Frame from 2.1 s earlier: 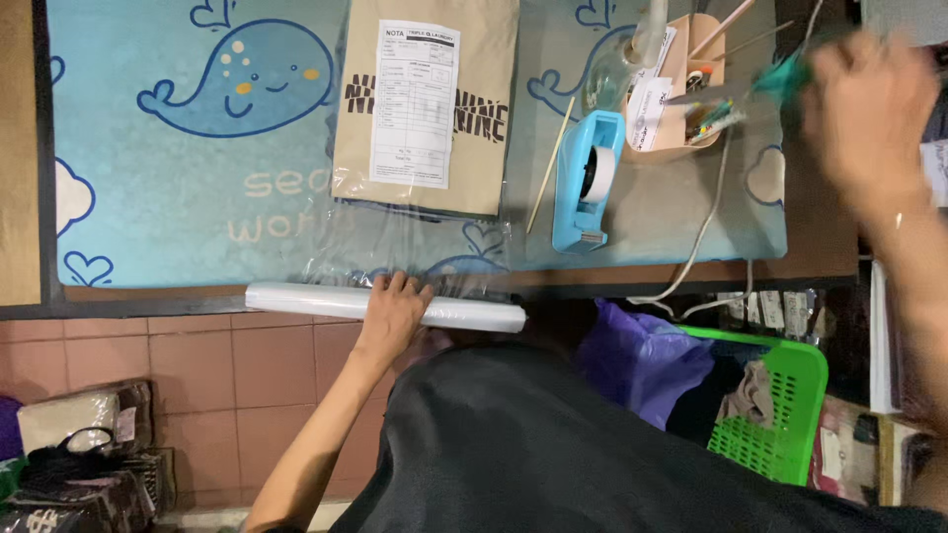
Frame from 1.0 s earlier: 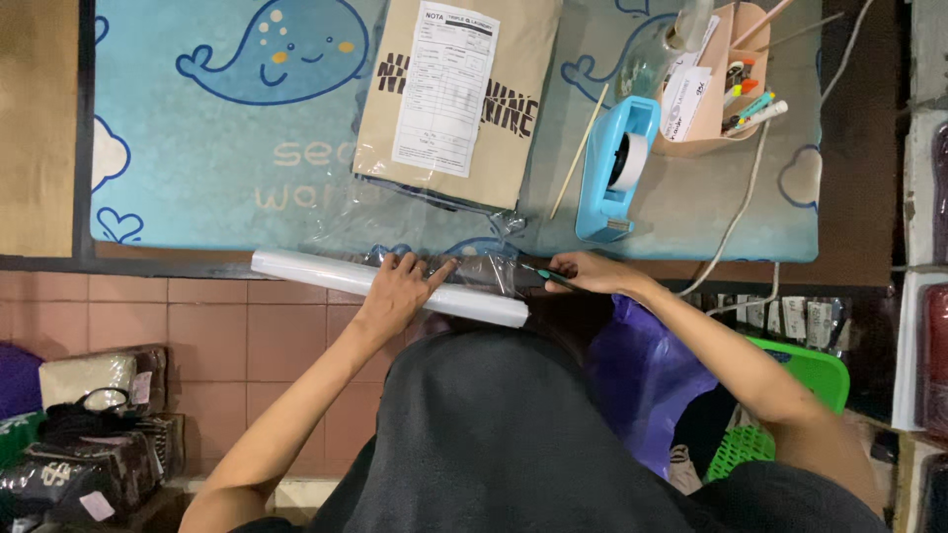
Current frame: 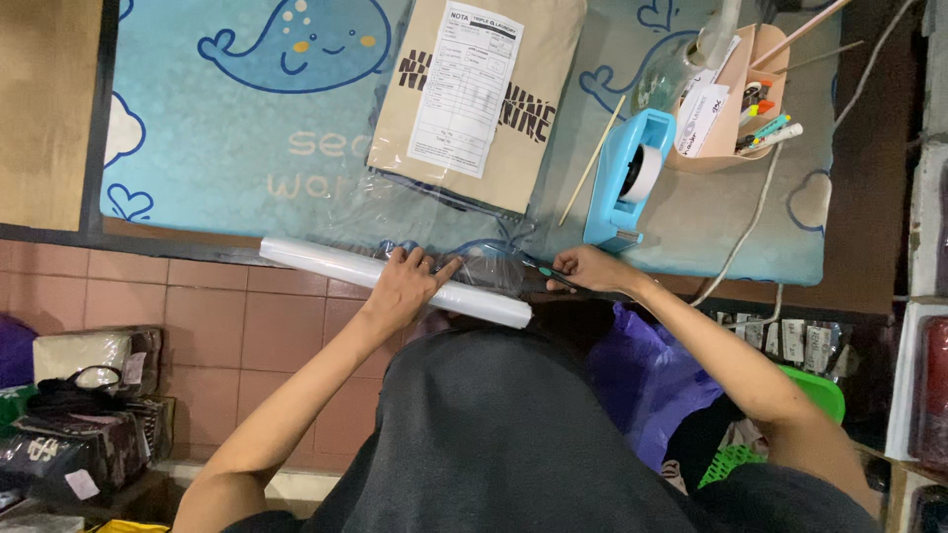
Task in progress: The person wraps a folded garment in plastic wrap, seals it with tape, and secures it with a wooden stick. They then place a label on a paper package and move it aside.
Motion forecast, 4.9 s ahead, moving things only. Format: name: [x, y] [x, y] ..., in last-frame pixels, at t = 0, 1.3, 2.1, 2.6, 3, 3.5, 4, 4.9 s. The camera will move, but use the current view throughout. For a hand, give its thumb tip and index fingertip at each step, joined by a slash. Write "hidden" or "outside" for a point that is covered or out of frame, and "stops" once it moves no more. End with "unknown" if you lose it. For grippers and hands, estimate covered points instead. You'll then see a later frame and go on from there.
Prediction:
green-handled scissors: [542, 269] [502, 255] [506, 252] [506, 252] [496, 250] [487, 248] [464, 245] [427, 231]
left hand: [424, 287]/[456, 266] [427, 278]/[454, 261] [412, 297]/[447, 252] [411, 300]/[446, 252] [412, 303]/[447, 254] [418, 292]/[448, 254] [415, 302]/[445, 256] [423, 279]/[427, 270]
right hand: [544, 290]/[556, 282] [505, 273]/[518, 268] [515, 268]/[516, 264] [511, 268]/[518, 261] [502, 263]/[504, 267] [495, 264]/[501, 262] [467, 259]/[470, 256] [428, 249]/[447, 249]

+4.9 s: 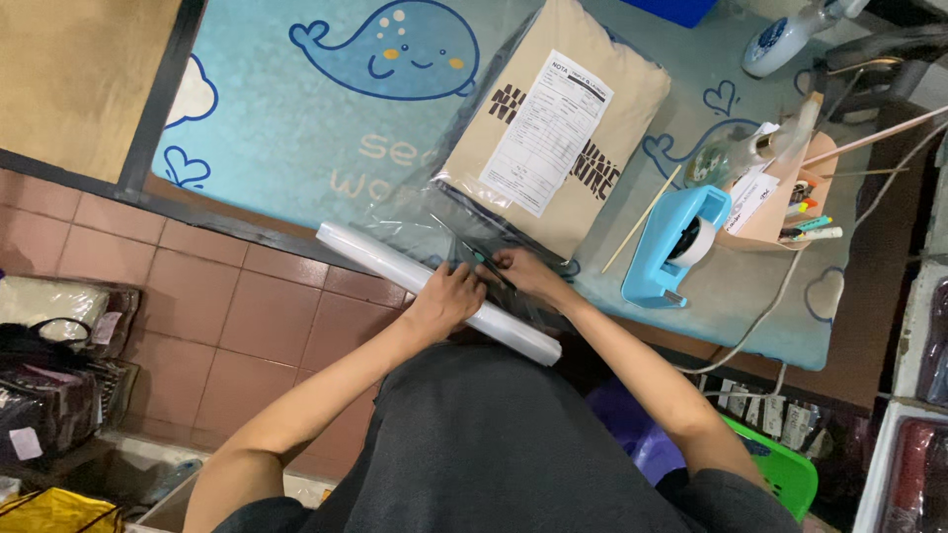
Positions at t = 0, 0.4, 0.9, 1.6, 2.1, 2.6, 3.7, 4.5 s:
green-handled scissors: [477, 255] [453, 238] [416, 238] [833, 223] [839, 180] [845, 162] stops
roll of clear plastic wrap: [438, 293] [436, 293] [427, 308] [551, 303] [630, 304] [690, 358] [760, 285] [792, 305]
left hand: [467, 301]/[475, 294] [473, 298]/[473, 294] [434, 325]/[454, 306] [591, 324]/[570, 286] [670, 315]/[647, 290] [714, 376]/[699, 357] [741, 281]/[735, 288] [532, 132]/[517, 94]
right hand: [475, 273]/[490, 275] [450, 251]/[464, 259] [407, 244]/[425, 251] [840, 253]/[857, 238] [876, 183]/[864, 178] [751, 327]/[729, 312] [731, 292]/[772, 289] [547, 180]/[574, 144]

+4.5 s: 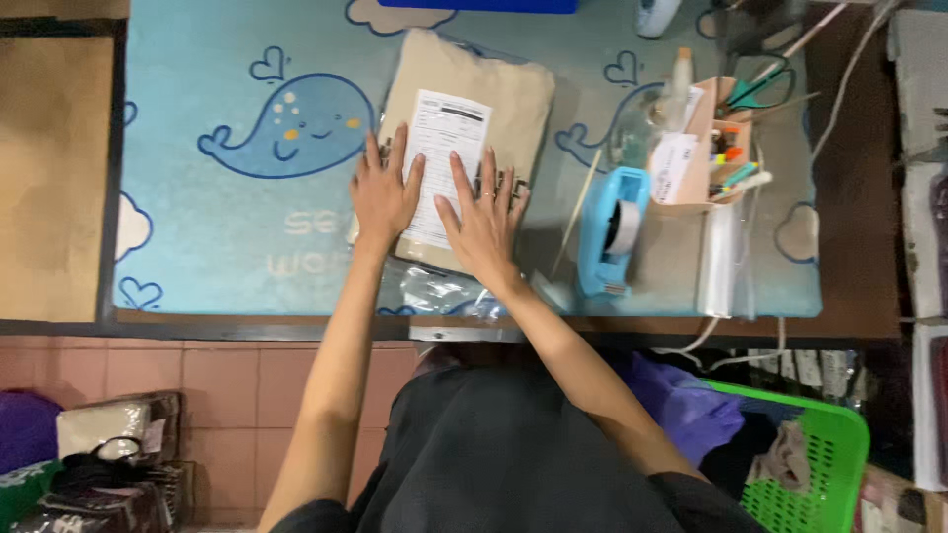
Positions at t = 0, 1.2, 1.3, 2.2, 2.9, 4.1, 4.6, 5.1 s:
folded clothes in clear plastic with receipt: [456, 160] [462, 199] [463, 213] [494, 178] [499, 181] [492, 184] [480, 187] [482, 177]
left hand: [422, 158]/[400, 126] [404, 259]/[355, 225] [392, 262]/[349, 215] [344, 264]/[357, 146] [358, 147]/[378, 134] [351, 151]/[344, 115] [499, 273]/[486, 215] [500, 195]/[485, 139]
right hand: [443, 201]/[458, 158] [524, 270]/[558, 232] [539, 268]/[563, 225] [669, 161]/[638, 94] [610, 162]/[620, 132] [470, 49]/[474, 50] [468, 36]/[468, 43] [482, 150]/[463, 152]

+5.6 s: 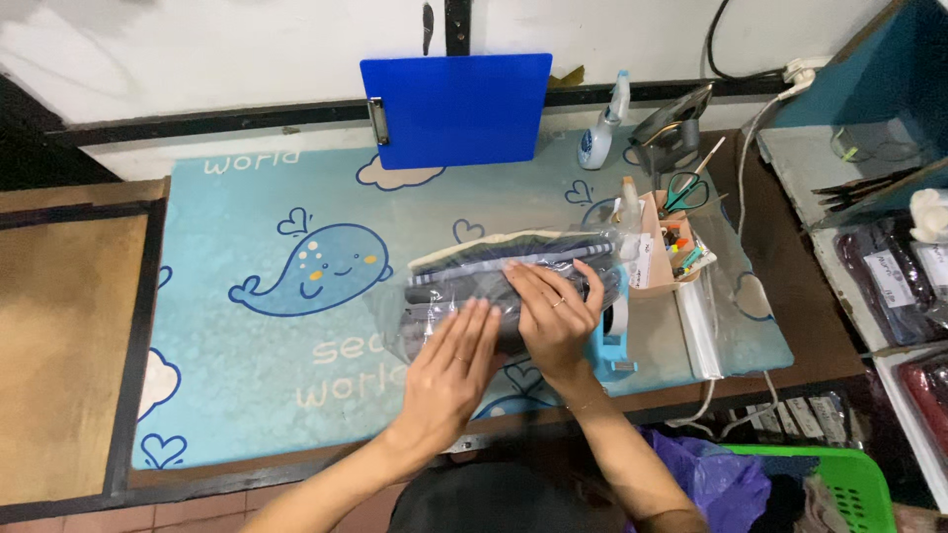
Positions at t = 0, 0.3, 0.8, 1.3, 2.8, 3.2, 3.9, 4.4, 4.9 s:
left hand: [505, 348]/[495, 306] [496, 324]/[503, 288] [510, 337]/[489, 278] [519, 336]/[493, 280] [525, 333]/[501, 281] [527, 333]/[503, 280] [527, 335]/[501, 282] [521, 336]/[492, 284] [518, 336]/[491, 286]
right hand: [524, 276]/[507, 270] [522, 271]/[500, 274] [517, 334]/[499, 324] [552, 281]/[589, 252] [618, 384]/[629, 379] [615, 374]/[628, 383] [630, 386]/[642, 376] [569, 331]/[570, 330] [504, 296]/[502, 280]

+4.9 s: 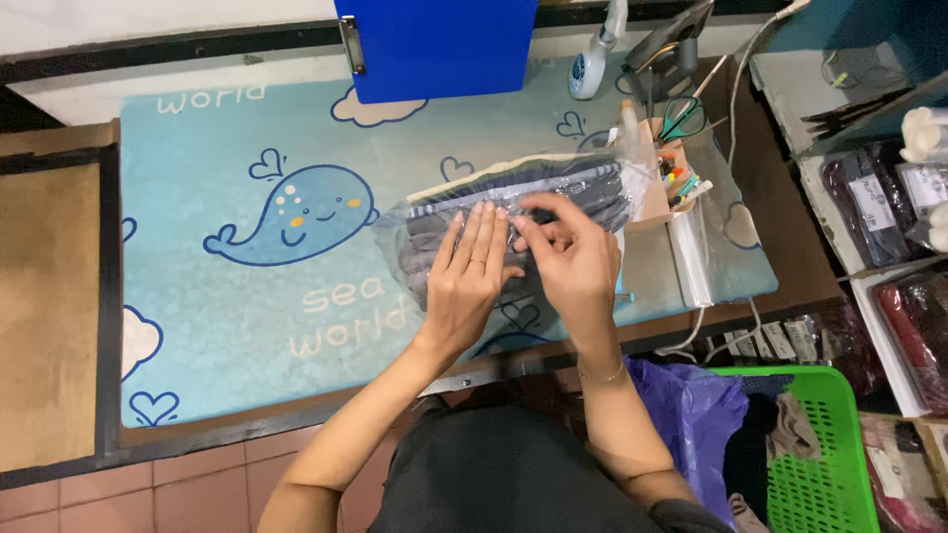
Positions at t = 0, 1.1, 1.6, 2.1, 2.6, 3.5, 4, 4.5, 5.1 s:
folded clothes in clear plastic with receipt: [511, 225] [510, 223] [502, 229] [481, 232] [481, 232] [481, 232] [519, 232] stops
left hand: [533, 263]/[503, 212] [518, 276]/[460, 220] [541, 314]/[524, 293] [599, 353]/[617, 326] [598, 345]/[614, 313] [606, 345]/[620, 321] [480, 263]/[504, 246] [414, 260]/[427, 264] [400, 267]/[427, 269]
right hand: [518, 221]/[516, 204] [515, 248]/[570, 251] [527, 270]/[570, 276] [620, 282]/[632, 280] [622, 304]/[642, 302] [640, 310]/[640, 315] [580, 257]/[578, 254] [481, 255]/[498, 225] [445, 269]/[444, 258]

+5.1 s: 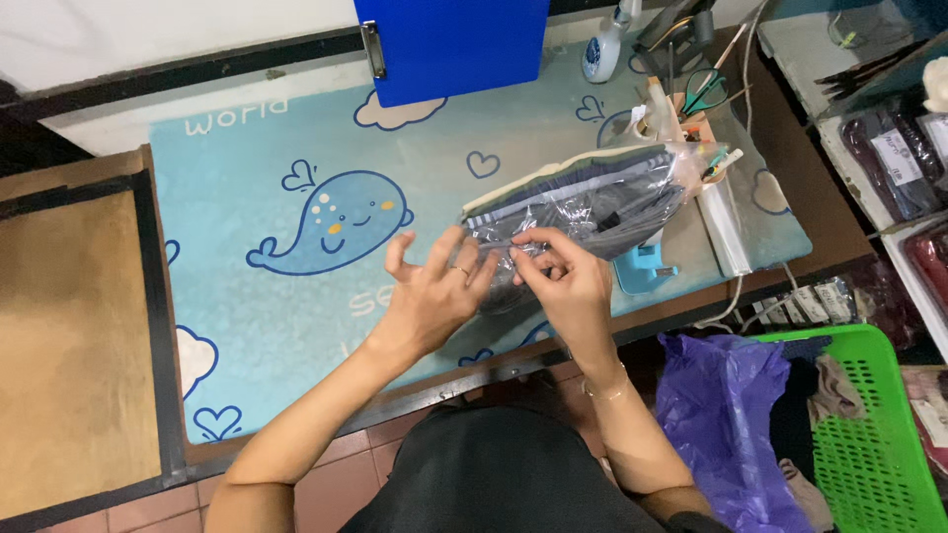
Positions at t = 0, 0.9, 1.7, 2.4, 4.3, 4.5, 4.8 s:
folded clothes in clear plastic with receipt: [575, 219] [560, 215] [555, 222] [555, 222] [553, 202] [575, 208] [615, 214]
left hand: [471, 258]/[498, 257] [511, 231]/[503, 168] [654, 283]/[664, 270] [634, 284]/[631, 272] [554, 198]/[567, 194] [540, 210]/[547, 195] [552, 172]/[551, 151]
right hand: [512, 257]/[510, 246] [520, 276]/[562, 292] [689, 254]/[700, 249] [657, 277]/[675, 275] [671, 169]/[701, 151] [691, 175]/[674, 133] [686, 107]/[697, 55]

